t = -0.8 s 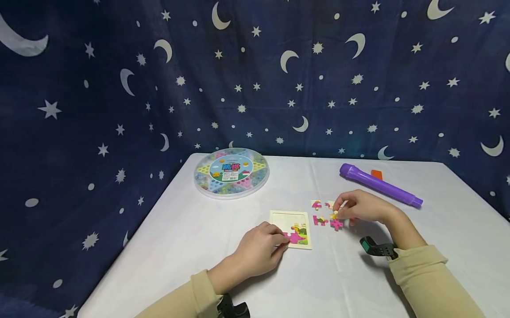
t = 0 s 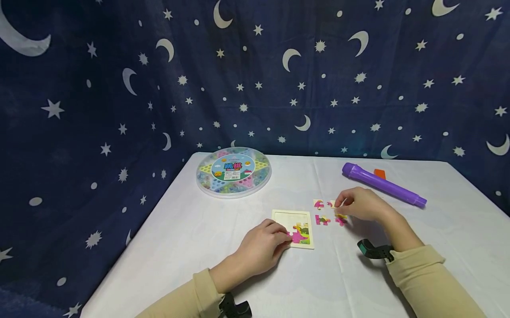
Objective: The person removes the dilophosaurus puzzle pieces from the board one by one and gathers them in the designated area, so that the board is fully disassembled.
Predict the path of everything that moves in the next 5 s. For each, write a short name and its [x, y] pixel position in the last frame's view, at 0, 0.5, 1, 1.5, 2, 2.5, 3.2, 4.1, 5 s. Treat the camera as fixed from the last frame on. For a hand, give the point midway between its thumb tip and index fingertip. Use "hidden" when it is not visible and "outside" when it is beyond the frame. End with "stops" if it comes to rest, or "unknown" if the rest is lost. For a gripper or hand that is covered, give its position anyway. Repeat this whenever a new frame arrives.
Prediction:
yellow and green edge puzzle piece: [301, 229] [301, 229] [302, 229] [300, 227] [301, 223] [308, 221] [326, 219] [358, 223] [362, 224]
mostly pink edge puzzle piece: [295, 238] [295, 238] [295, 238] [294, 234] [293, 232] stops
green corner puzzle piece with pink tail: [304, 239] [304, 239] [304, 239] [303, 237] [301, 236] [296, 230] stops
left hand: [293, 243] [296, 249] [295, 248] [293, 246] [291, 244] [287, 241] [287, 242] [287, 242] [282, 228]
right hand: [337, 212] [303, 227] [303, 228] [301, 224] [305, 220] [311, 219] [331, 216] [362, 217] [367, 219]

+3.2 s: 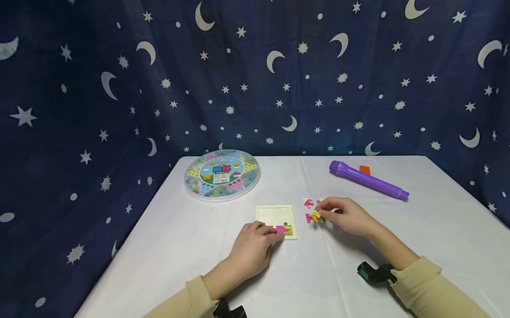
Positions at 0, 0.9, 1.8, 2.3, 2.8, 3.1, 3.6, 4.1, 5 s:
yellow and green edge puzzle piece: [316, 216] [347, 219] [351, 219] stops
left hand: [279, 241] [279, 242] [273, 228] [267, 227] stops
right hand: [321, 213] [350, 212] [355, 214] [339, 209] [305, 209] [291, 210] [277, 220] [276, 226] [275, 228]

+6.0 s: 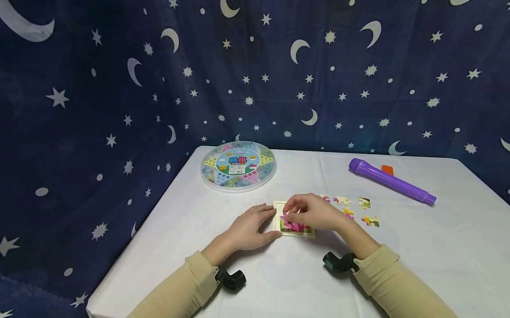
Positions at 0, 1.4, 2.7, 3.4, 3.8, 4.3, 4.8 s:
pink corner puzzle piece with green patch: [287, 223] [331, 232] hidden hidden hidden hidden hidden
right hand: [287, 217] [334, 226] [304, 224] stops

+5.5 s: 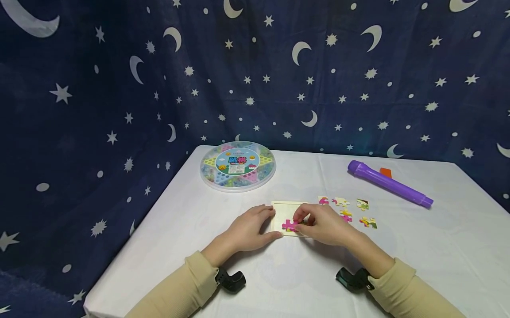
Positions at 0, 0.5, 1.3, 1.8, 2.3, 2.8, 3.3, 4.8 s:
mostly pink edge puzzle piece: [291, 226] [292, 227] [297, 226] [315, 227] [334, 227] [348, 232] [350, 233] [352, 235]
right hand: [297, 227] [296, 227] [302, 224] [318, 223] [339, 225] [353, 230] [355, 231] [336, 226]

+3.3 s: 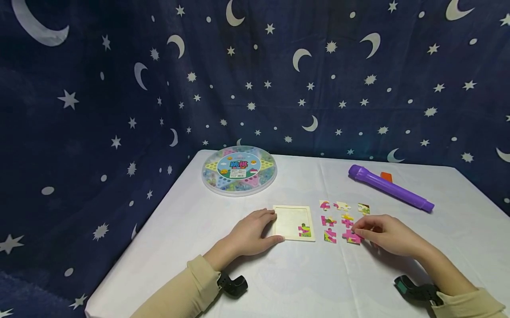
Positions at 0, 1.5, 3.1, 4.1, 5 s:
green corner puzzle piece with pink tail: [304, 231] [304, 231] [305, 232] [306, 231] [328, 228]
right hand: [356, 235] [337, 230] [306, 232] [307, 227] [330, 221]

